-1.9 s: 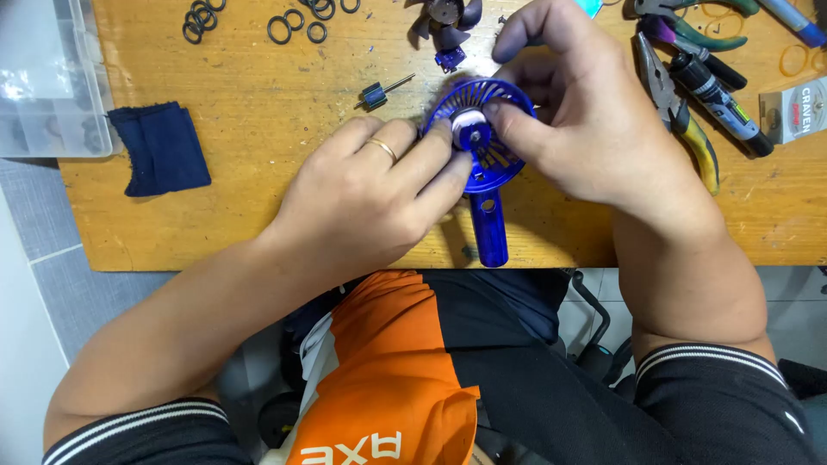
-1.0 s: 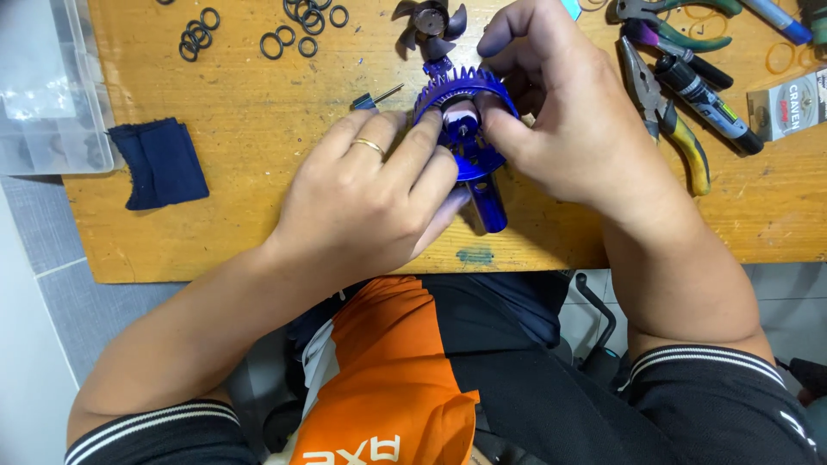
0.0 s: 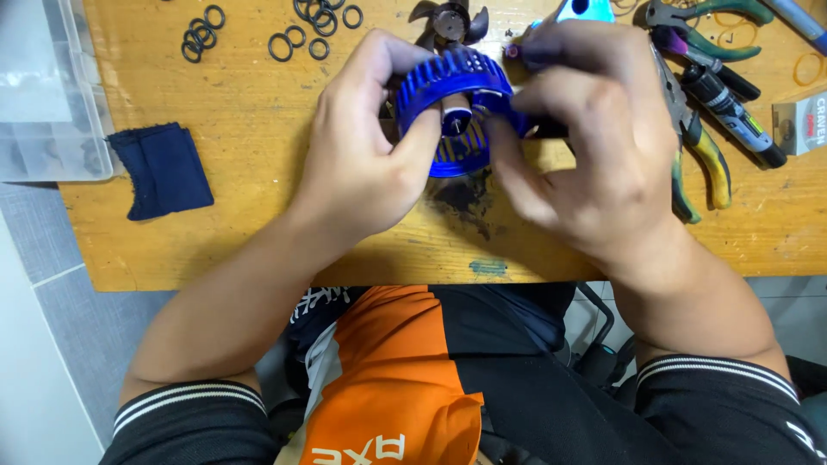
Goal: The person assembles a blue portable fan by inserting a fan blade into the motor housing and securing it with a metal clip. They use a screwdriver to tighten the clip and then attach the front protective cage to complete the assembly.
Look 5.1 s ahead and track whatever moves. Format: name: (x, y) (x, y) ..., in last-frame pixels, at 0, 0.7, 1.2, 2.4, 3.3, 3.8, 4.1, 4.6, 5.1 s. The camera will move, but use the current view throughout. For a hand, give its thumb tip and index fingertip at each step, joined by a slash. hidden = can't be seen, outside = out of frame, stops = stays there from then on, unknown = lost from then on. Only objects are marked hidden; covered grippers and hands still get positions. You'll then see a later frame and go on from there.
blue portable fan housing with handle: (457, 112) (470, 110) (470, 110) (459, 99) (467, 89) (474, 83) (474, 74) (485, 83) (468, 81)
black rubber O-ring: hidden hidden hidden hidden hidden hidden hidden (491, 107) (465, 119)
left hand: (430, 106)/(432, 86) (434, 128)/(418, 87) (439, 128)/(421, 85) (429, 115)/(416, 78) (444, 149)/(426, 18) (472, 151)/(452, 14) (471, 145)/(445, 4) (479, 163)/(453, 24) (468, 137)/outside
right hand: (495, 105)/(528, 88) (520, 97)/(503, 137) (496, 101)/(529, 47) (497, 102)/(539, 55) (485, 90)/(495, 85) (498, 84)/(505, 78) (497, 84)/(489, 63) (521, 98)/(523, 97) (490, 121)/(485, 112)

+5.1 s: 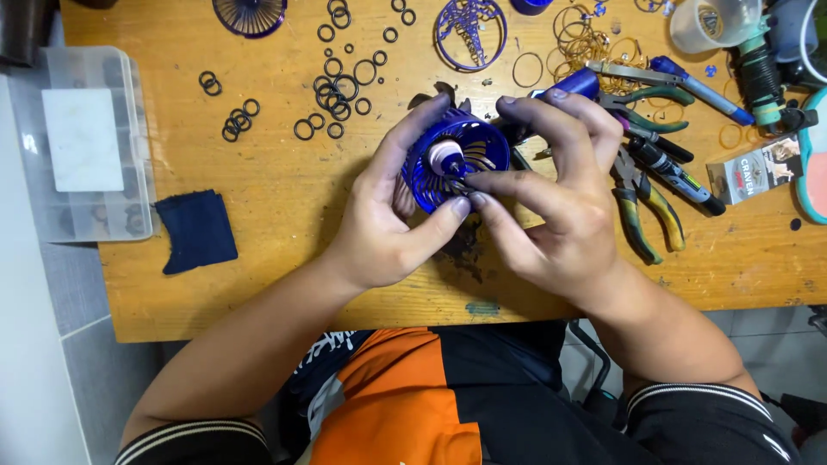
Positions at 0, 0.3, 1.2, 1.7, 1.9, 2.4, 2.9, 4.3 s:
blue portable fan housing with handle: (459, 159) (454, 155) (459, 166) (458, 165) (457, 164) (454, 167) (460, 168) (427, 144)
grey pen-style screwdriver: (519, 160) hidden hidden hidden hidden hidden hidden (537, 183)
black rubber O-ring: (457, 186) (465, 193) (455, 183) (455, 182) (453, 182) (452, 184) (459, 181) (419, 128)
left hand: (460, 200)/(440, 102) (466, 204)/(431, 96) (441, 194)/(452, 114) (439, 192)/(447, 106) (437, 191)/(450, 106) (429, 194)/(449, 116) (436, 196)/(451, 120) (412, 158)/(394, 80)
right hand: (477, 188)/(473, 181) (480, 188)/(475, 182) (473, 184)/(476, 175) (468, 173)/(471, 171) (466, 174)/(472, 172) (467, 177)/(475, 176) (481, 175)/(483, 171) (545, 202)/(554, 179)

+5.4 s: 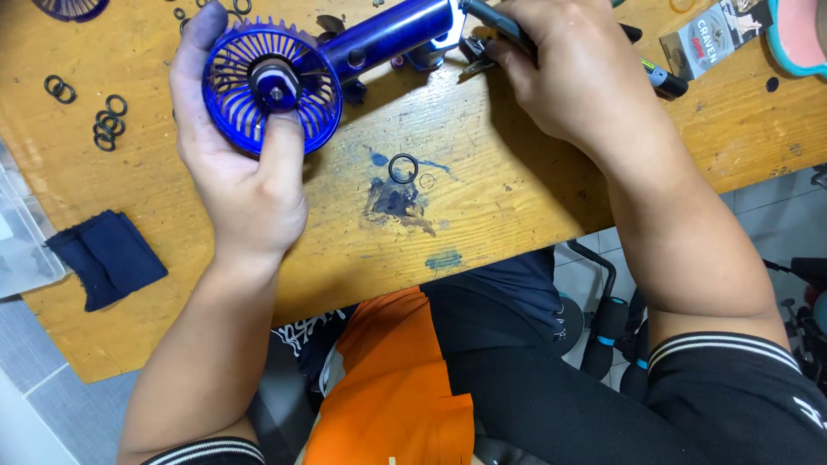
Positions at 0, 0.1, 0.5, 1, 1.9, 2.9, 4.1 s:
blue portable fan housing with handle: (287, 85) (285, 86) (279, 86) (260, 82) (255, 95) (248, 68) (345, 153)
grey pen-style screwdriver: (501, 25) (504, 32) (552, 64) (570, 114) (588, 35) (519, 46) (421, 102)
bunch of metal screwdriver bits: (476, 54) (481, 47) (504, 86) (507, 95) (527, 63) (484, 98) hidden
black rubber O-ring: (274, 67) (274, 67) (277, 72) (261, 75) (265, 89) hidden hidden
left hand: (284, 98)/(211, 20) (283, 104)/(208, 21) (284, 111)/(209, 18) (272, 100)/(193, 20) (276, 130)/(190, 31) (268, 100)/(222, 45) (329, 188)/(339, 68)
right hand: (498, 47)/(482, 14) (503, 47)/(511, 56) (528, 86)/(525, 62) (528, 99)/(556, 75) (542, 60)/(558, 25) (504, 82)/(502, 86) (387, 165)/(402, 142)

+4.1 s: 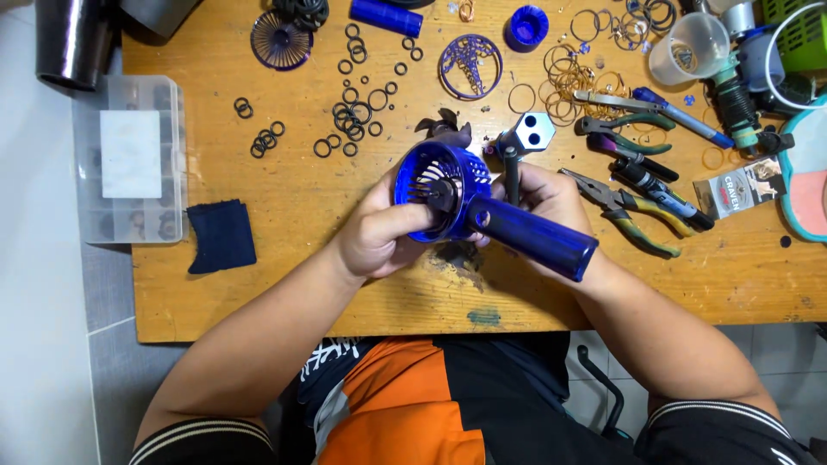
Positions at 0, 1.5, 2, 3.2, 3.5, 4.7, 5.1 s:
blue portable fan housing with handle: (455, 198) (439, 161) (444, 176) (462, 188) stops
grey pen-style screwdriver: (512, 178) (598, 163) (555, 155) (562, 231) (568, 225) (540, 236) (534, 238)
left hand: (440, 217)/(465, 141) (416, 194)/(443, 123) (429, 197)/(444, 120) (437, 204)/(455, 140) stops
right hand: (473, 217)/(487, 204) (578, 166)/(549, 167) (541, 153)/(514, 163) (532, 227)/(531, 205) (534, 221)/(534, 195) (505, 223)/(507, 206) (502, 228)/(504, 211)

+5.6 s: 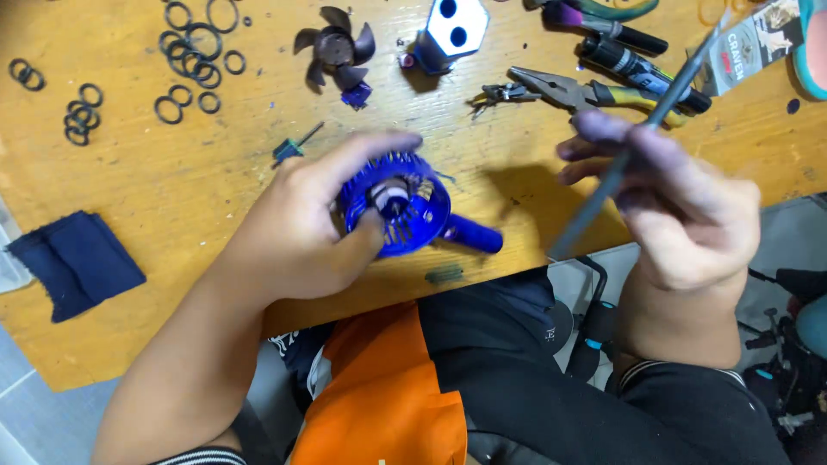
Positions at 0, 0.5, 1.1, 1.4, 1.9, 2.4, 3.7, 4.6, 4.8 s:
blue portable fan housing with handle: (401, 207) (412, 221) stops
grey pen-style screwdriver: (627, 155) (588, 111) hidden hidden hidden (592, 160) hidden (611, 171) (611, 171)
bunch of metal screwdriver bits: (504, 94) (504, 94) (497, 94) (500, 95) (509, 118) (521, 146) (500, 143) (480, 137) (479, 127)
yellow-handled long-nose pliers: (588, 97) (588, 97) (588, 97) (598, 97) (609, 97) (588, 97) stops
left hand: (367, 222)/(413, 137) (379, 230)/(431, 168) (380, 232)/(433, 170) stops
right hand: (620, 193)/(643, 138) (596, 123)/(580, 112) (535, 99)/(519, 74) (527, 111)/(545, 48) (520, 134)/(536, 105) (526, 161)/(520, 153) (528, 151)/(529, 137) (475, 168)/(465, 140) (476, 159)/(482, 147)

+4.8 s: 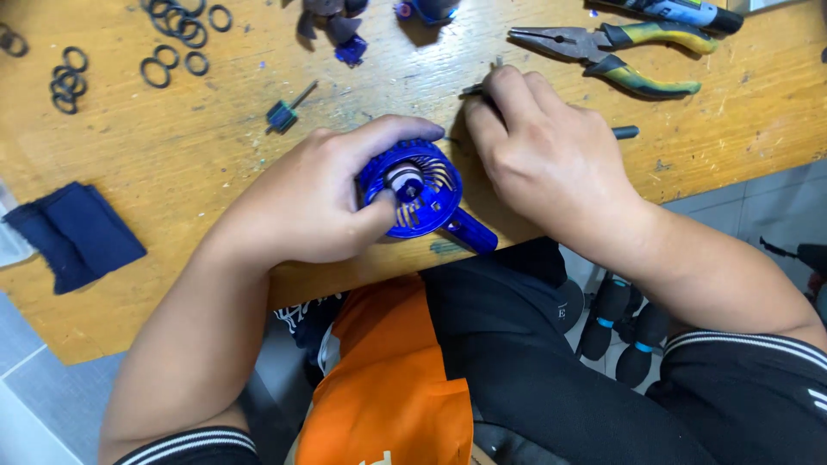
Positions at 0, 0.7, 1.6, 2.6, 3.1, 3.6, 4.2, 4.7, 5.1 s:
blue portable fan housing with handle: (413, 191) (386, 189) (336, 214) (336, 181) (354, 176) (376, 195) (341, 140) (328, 81) (323, 92)
grey pen-style screwdriver: (622, 133) (622, 133) (461, 113) hidden hidden hidden (554, 94) (534, 117) (526, 150)
bunch of metal screwdriver bits: (482, 85) hidden hidden (405, 118) (414, 113) hidden hidden hidden hidden
left hand: (381, 204)/(438, 133) (365, 197)/(396, 138) (309, 217)/(369, 157) (318, 193)/(373, 150) (340, 183)/(379, 138) (346, 200)/(378, 176) (321, 159)/(355, 82) (313, 109)/outside (316, 118)/(286, 9)
right hand: (480, 121)/(486, 108) (442, 38)/(428, 15) (428, 75)/outside (440, 116)/(376, 70) (436, 114)/(395, 72) (433, 153)/(394, 101) (489, 51)/(455, 50) (451, 123)/(471, 74) (400, 153)/(439, 117)

